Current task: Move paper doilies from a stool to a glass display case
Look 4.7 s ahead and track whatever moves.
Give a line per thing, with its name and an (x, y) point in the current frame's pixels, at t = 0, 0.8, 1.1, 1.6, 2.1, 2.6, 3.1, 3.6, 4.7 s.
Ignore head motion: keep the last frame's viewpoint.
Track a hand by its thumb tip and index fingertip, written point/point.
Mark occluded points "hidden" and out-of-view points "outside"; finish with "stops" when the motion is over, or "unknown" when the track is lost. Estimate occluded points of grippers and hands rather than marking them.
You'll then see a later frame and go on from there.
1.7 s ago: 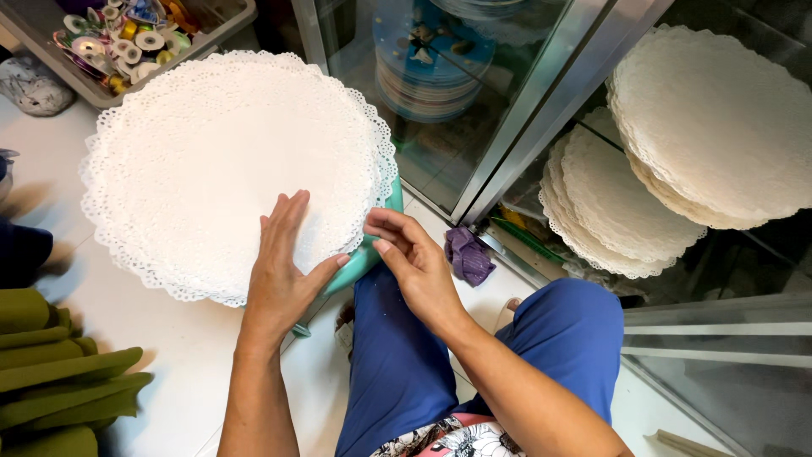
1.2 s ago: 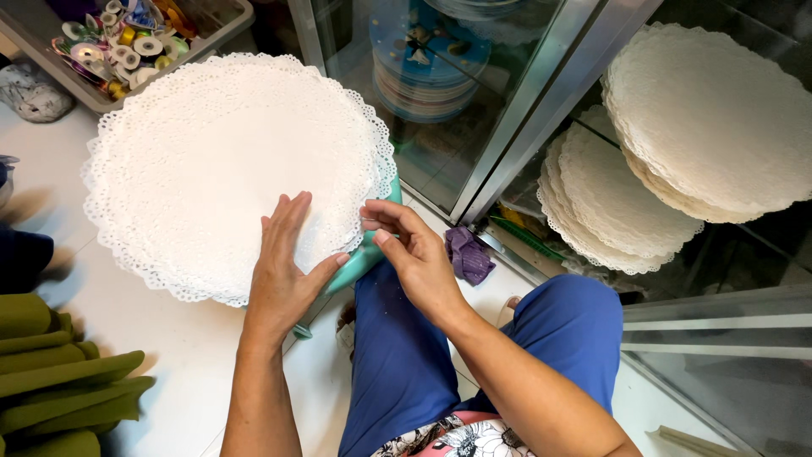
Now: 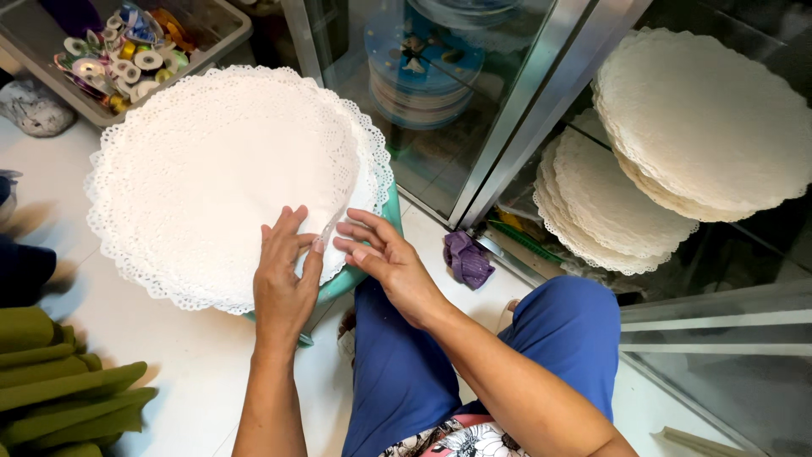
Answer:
white lace paper doily: (239, 188) (356, 137) (416, 137) (656, 162) (723, 130) (719, 125) (698, 125) (708, 118) (708, 118)
left hand: (322, 243)/(321, 240) (252, 230)/(252, 217) (326, 207)/(320, 169) (573, 196)/(523, 140) (619, 166)/(598, 107) (631, 139)/(639, 102) (619, 138)/(610, 110) (540, 184)/(544, 151) (354, 259)/(326, 210)
right hand: (354, 252)/(351, 210) (425, 227)/(403, 193) (472, 230)/(490, 197) (702, 250)/(718, 217) (751, 231)/(773, 208) (773, 196)/(791, 173) (749, 182)/(769, 162) (794, 210)/outside (396, 217)/(384, 194)

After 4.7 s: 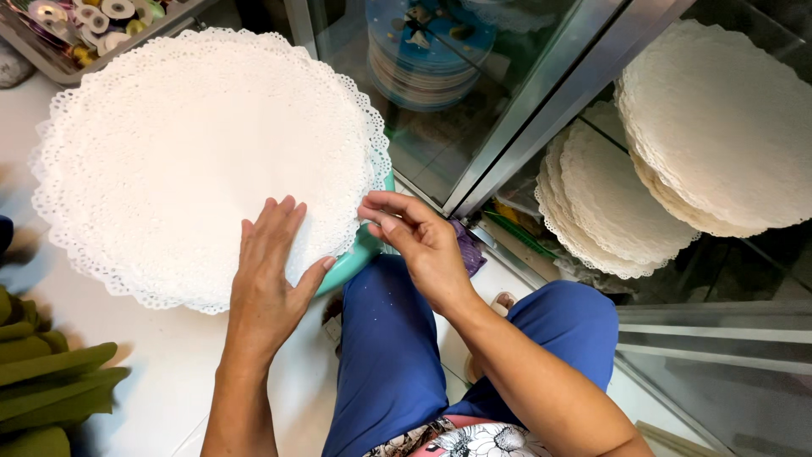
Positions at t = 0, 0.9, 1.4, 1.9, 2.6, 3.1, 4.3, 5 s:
white lace paper doily: (213, 168) (208, 172) (202, 175) (250, 100) (327, 193) (482, 209) (724, 127) (749, 124)
left hand: (333, 262)/(303, 206) (331, 264)/(296, 209) (279, 245)/(286, 227) (174, 248)/(155, 205) (280, 261)/(241, 241) (417, 279)/(380, 238) (645, 160)/(645, 129) (542, 201)/(547, 160)
right hand: (384, 219)/(371, 192) (357, 224)/(349, 185) (336, 244)/(328, 207) (372, 226)/(343, 204) (412, 227)/(415, 191) (565, 272)/(568, 244) (747, 185)/(767, 172) (785, 226)/outside

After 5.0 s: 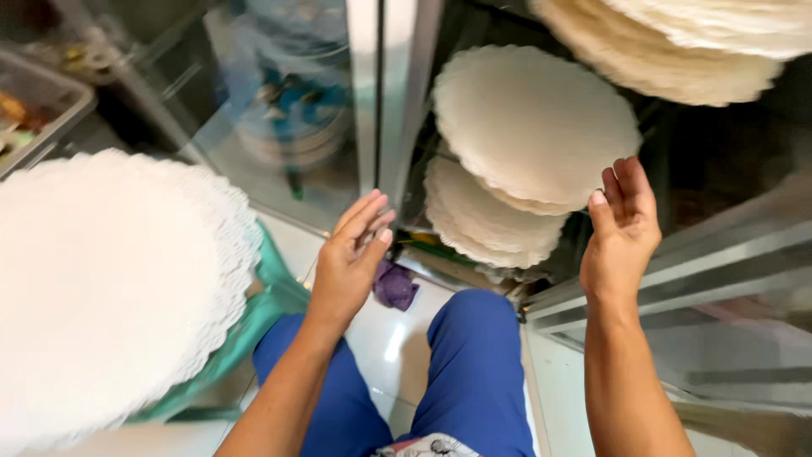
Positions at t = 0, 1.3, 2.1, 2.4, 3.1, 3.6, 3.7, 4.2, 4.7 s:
white lace paper doily: (99, 292) (43, 311) (109, 237) (169, 280) (243, 286) (445, 226) (484, 207) (545, 119) (531, 133)
left hand: (387, 234)/(382, 197) (185, 368)/(160, 329) (34, 382)/(24, 347) (99, 376)/(83, 348) (217, 368)/(156, 343) (399, 309)/(365, 261) (434, 279)/(403, 225) (485, 161)/(438, 113) (474, 169)/(470, 140)
right hand: (594, 197)/(637, 164) (246, 335)/(240, 328) (241, 326)/(239, 299) (269, 302)/(278, 265) (337, 299)/(336, 269) (524, 284)/(529, 246) (553, 268)/(561, 232) (602, 154)/(615, 136) (577, 171)/(588, 161)

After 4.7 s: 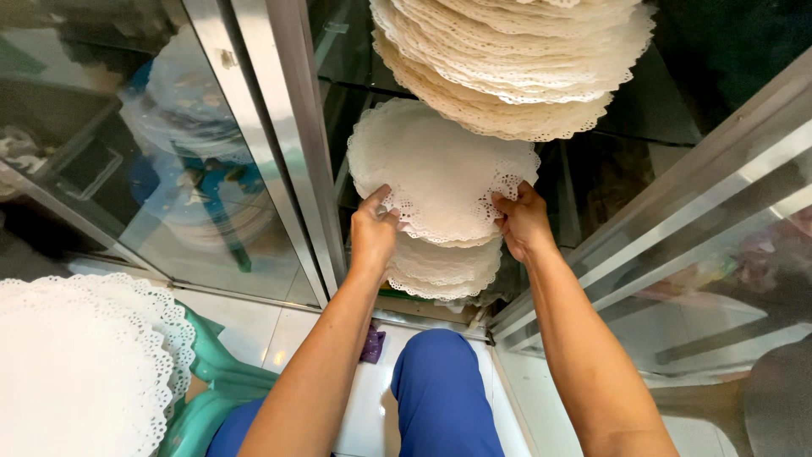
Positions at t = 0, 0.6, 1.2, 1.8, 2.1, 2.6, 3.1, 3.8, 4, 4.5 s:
white lace paper doily: (61, 371) (61, 371) (61, 371) (61, 371) (56, 389) (92, 341) (52, 368) (36, 395) (57, 405) (182, 386)
left hand: (395, 213)/(387, 187) (332, 304)/(321, 268) outside/(56, 444) outside/(97, 436) outside/(102, 440) outside outside outside outside outside
right hand: (493, 194)/(500, 183) (516, 195)/(537, 176) (335, 326)/(332, 287) (184, 430)/(173, 386) (165, 449)/(156, 391) outside/(138, 432) (157, 441)/(145, 425) (179, 443)/outside (181, 425)/(169, 398) (247, 391)/(246, 357)

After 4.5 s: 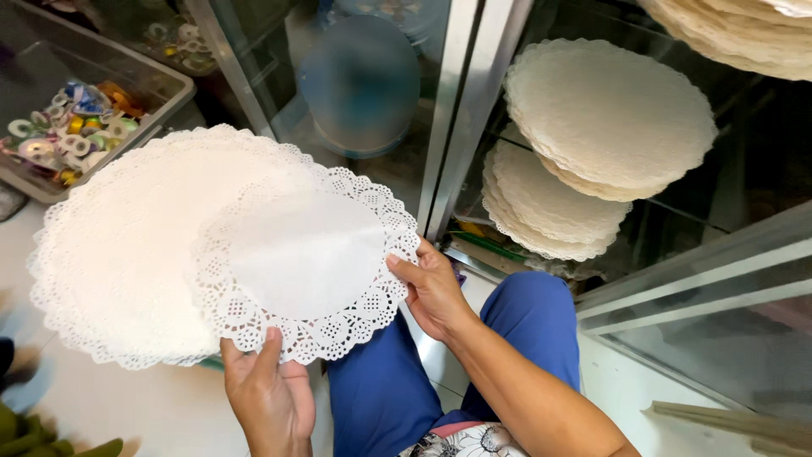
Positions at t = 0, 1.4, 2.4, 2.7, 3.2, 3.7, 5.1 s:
white lace paper doily: (307, 256) (599, 131) (615, 108) stops
white lace paper doily: (159, 241) (159, 241) (159, 241) (159, 241) (159, 241) (301, 242) (329, 205)
left hand: (277, 328)/(243, 300) (534, 160)/(506, 136) (485, 180)/(479, 147) (383, 245)/(374, 209) (303, 355)/(298, 333) (325, 329)/(327, 287) (269, 260)/(253, 243)
right hand: (388, 259)/(386, 234) (670, 195)/(693, 177) (665, 175)/(694, 144) (544, 213)/(545, 194) (386, 251)/(384, 242) (385, 256)/(389, 233) (487, 211)/(451, 207)

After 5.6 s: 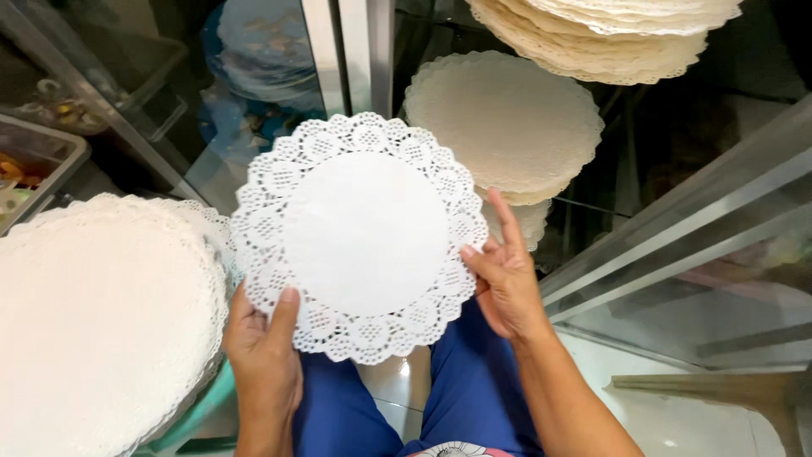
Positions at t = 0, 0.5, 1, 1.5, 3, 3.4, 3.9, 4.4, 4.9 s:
white lace paper doily: (362, 236) (481, 184) (501, 117) (497, 129) (479, 128) (429, 159) stops
left hand: (291, 291)/(268, 260) (405, 226)/(392, 187) (435, 149)/(421, 114) (440, 166)/(429, 141) (319, 281)/(313, 245) (152, 346)/(130, 315) (230, 359)/(165, 310) (214, 361)/(158, 319) (219, 358)/(160, 317)
right hand: (462, 252)/(494, 191) (566, 193)/(578, 162) (578, 145)/(592, 113) (554, 165)/(565, 140) (555, 166)/(567, 137) (541, 186)/(553, 157) (275, 305)/(251, 292) (231, 329)/(216, 313) (236, 335)/(214, 315)

